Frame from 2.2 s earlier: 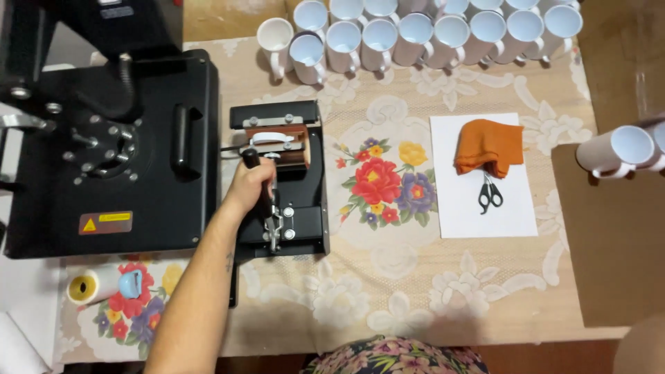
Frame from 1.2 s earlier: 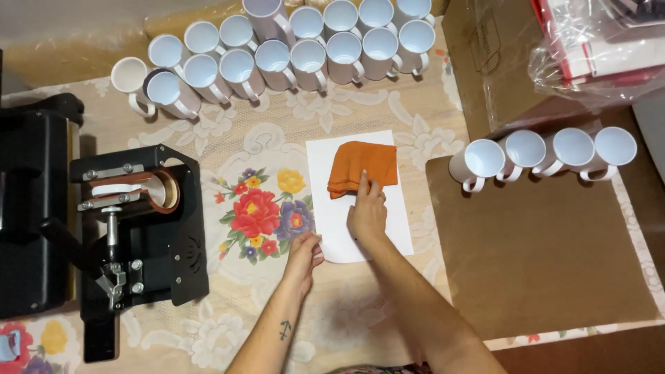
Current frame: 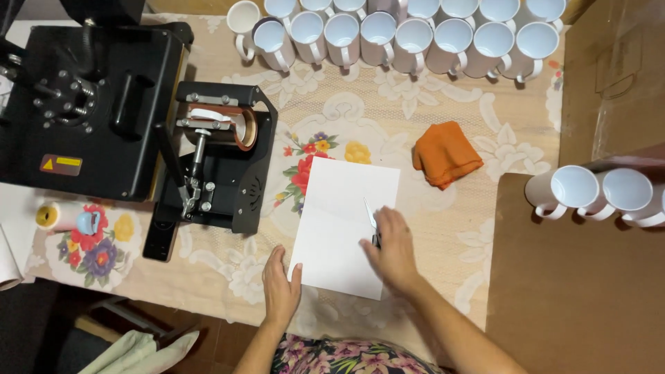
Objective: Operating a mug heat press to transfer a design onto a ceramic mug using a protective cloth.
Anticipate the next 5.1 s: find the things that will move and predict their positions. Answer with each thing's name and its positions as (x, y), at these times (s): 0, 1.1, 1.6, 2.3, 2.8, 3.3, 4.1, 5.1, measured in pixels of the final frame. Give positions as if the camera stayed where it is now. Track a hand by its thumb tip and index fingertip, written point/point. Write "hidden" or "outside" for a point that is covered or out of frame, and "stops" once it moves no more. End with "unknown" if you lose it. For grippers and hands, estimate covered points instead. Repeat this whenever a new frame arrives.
orange cloth: (447, 154) (447, 154) (447, 154) (447, 154) (447, 154) (447, 154) (447, 154) (426, 139)
black-handled scissors: (373, 226) (414, 210) (407, 213) (408, 214) (398, 203) (381, 198) (373, 201) (371, 209)
left hand: (298, 265)/(282, 247) (316, 290)/(321, 295) unknown
right hand: (363, 240)/(376, 211) (415, 216)/(419, 211) (406, 221)/(414, 214) (405, 220)/(417, 216) (395, 206)/(402, 207) (379, 206)/(380, 201) (371, 204)/(380, 198) (424, 127)/(432, 118)

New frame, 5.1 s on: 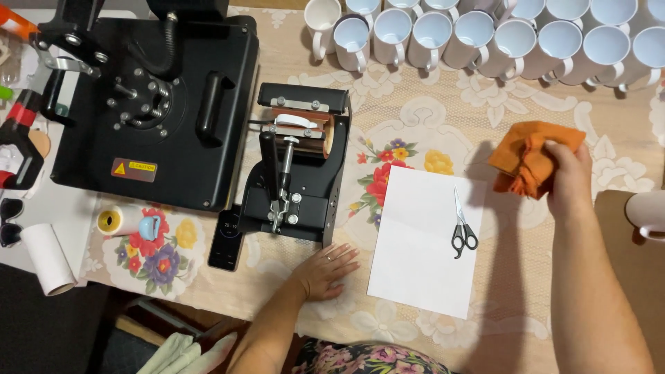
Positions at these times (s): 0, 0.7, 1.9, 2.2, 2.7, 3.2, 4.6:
orange cloth: (532, 156) (411, 218) (316, 211) (316, 222) (318, 210) (316, 208) (310, 217)
left hand: (344, 286)/(359, 263) (335, 287)/(337, 271) (264, 127)/(269, 139) (264, 126)/(267, 137) (261, 127)/(266, 138) (266, 128)/(269, 138) (270, 127)/(273, 135)
right hand: (547, 145)/(552, 135) (405, 210)/(385, 241) (309, 194)/(337, 197) (307, 204)/(337, 203) (313, 190)/(339, 194) (312, 191)/(336, 191) (310, 201)/(337, 196)

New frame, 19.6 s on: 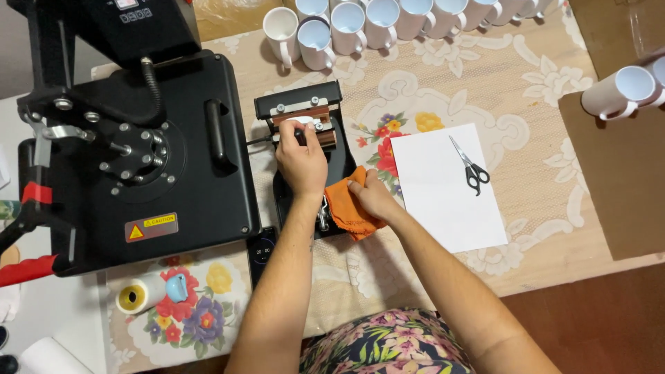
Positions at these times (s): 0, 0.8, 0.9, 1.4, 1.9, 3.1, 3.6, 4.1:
orange cloth: (349, 205) (356, 200) (357, 206) (359, 204) (357, 204) (363, 208) stops
right hand: (347, 181)/(362, 180) (350, 177)/(363, 167) (351, 178)/(364, 168) (353, 179)/(365, 167) (350, 179)/(363, 166) outside unknown

